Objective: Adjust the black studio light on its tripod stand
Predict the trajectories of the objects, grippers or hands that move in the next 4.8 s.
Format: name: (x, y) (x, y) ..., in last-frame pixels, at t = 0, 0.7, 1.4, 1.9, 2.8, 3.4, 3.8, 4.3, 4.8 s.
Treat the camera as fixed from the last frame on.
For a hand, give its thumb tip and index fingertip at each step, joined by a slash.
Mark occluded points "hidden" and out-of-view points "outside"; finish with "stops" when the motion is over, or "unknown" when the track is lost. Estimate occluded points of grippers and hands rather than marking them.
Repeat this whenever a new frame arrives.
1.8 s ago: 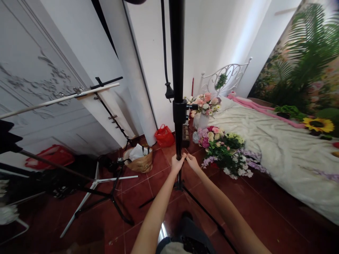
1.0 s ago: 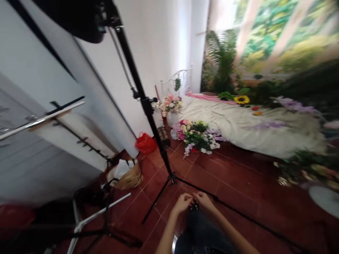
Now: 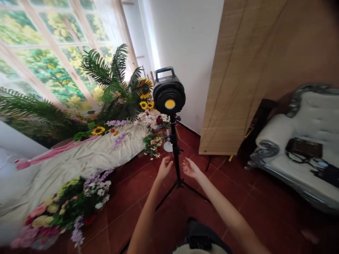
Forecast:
black LED studio light with handle on tripod stand: (174, 138) (172, 133) (173, 132) (172, 129) (170, 103) (169, 106) stops
left hand: (172, 162)/(170, 158) (181, 138)/(178, 140) (179, 137)/(178, 139) (178, 140)/(178, 141) stops
right hand: (185, 158)/(184, 163) (181, 148)/(184, 148) (174, 140)/(178, 131) (169, 132)/(170, 128) (163, 105)/(164, 97) (181, 145)/(184, 151) unknown

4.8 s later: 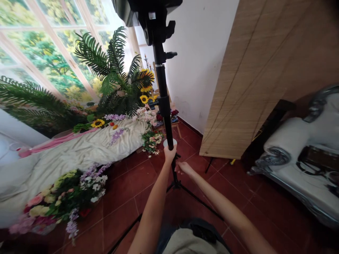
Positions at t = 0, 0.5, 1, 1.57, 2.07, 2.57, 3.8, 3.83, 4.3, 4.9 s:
left hand: (176, 145)/(175, 150) (177, 145)/(176, 149) (178, 145)/(177, 149) (163, 205)/(163, 208) unknown

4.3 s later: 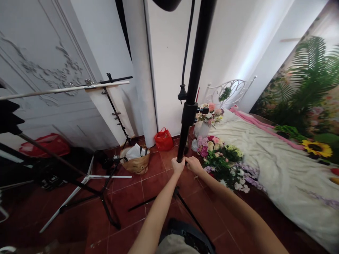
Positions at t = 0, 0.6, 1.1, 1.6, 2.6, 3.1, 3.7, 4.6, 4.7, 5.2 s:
black dome lamp on tripod stand: (189, 114) (188, 113) (188, 112) (189, 112) (191, 117) (184, 145) (182, 149) (188, 164) (188, 164) hidden
left hand: (185, 158)/(183, 163) (185, 157)/(184, 162) (186, 158)/(184, 162) (185, 158)/(183, 163) (186, 165)/(183, 163) (186, 164)/(184, 160) (185, 165)/(183, 162) outside outside unknown
right hand: (188, 163)/(185, 161) (185, 162)/(183, 160) (185, 160)/(187, 160) (194, 164)/(191, 160) (181, 123)/(190, 114) (176, 155)/(184, 148) (184, 170)/(186, 163) unknown

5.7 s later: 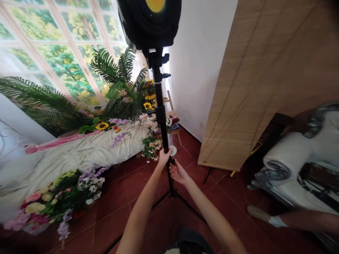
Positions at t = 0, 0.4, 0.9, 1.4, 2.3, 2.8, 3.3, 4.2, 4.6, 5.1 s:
black LED studio light with handle on tripod stand: (160, 114) (160, 115) (161, 116) (159, 117) (156, 118) (161, 139) (161, 140) (165, 141) (164, 145) (151, 167)
right hand: (175, 160)/(171, 164) (173, 156)/(173, 160) (174, 156)/(171, 164) (160, 137)/(167, 125) (153, 120)/(159, 112) (159, 147)/(164, 140) (160, 150)/(164, 140) (176, 159)/(174, 160) (173, 158)/(173, 160) unknown

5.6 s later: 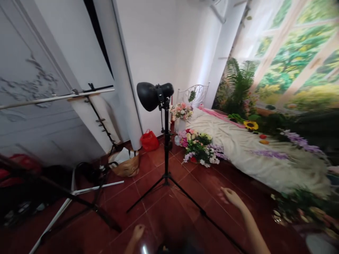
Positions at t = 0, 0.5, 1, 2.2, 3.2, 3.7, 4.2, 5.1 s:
black dome lamp on tripod stand: (167, 135) (167, 135) (166, 130) (167, 133) (168, 109) (168, 114) stops
left hand: (152, 216)/(149, 222) (162, 150)/(160, 147) (172, 135)/(170, 136) (169, 140)/(167, 138) (170, 138)/(169, 138) stops
right hand: (222, 188)/(221, 192) (176, 141)/(175, 145) (174, 131)/(174, 135) (162, 135)/(165, 134) (161, 104)/(164, 108) (174, 127)/(173, 128) (172, 137)/(171, 138) (173, 139)/(170, 137)

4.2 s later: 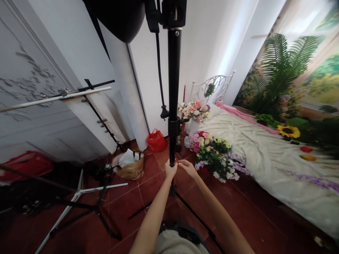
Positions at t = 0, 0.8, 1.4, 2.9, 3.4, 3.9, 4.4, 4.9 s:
black dome lamp on tripod stand: (174, 128) (174, 127) (177, 128) (189, 187) hidden hidden hidden hidden
left hand: (178, 163)/(176, 158) (177, 164)/(176, 159) (177, 164)/(176, 161) (191, 209)/(184, 196) unknown

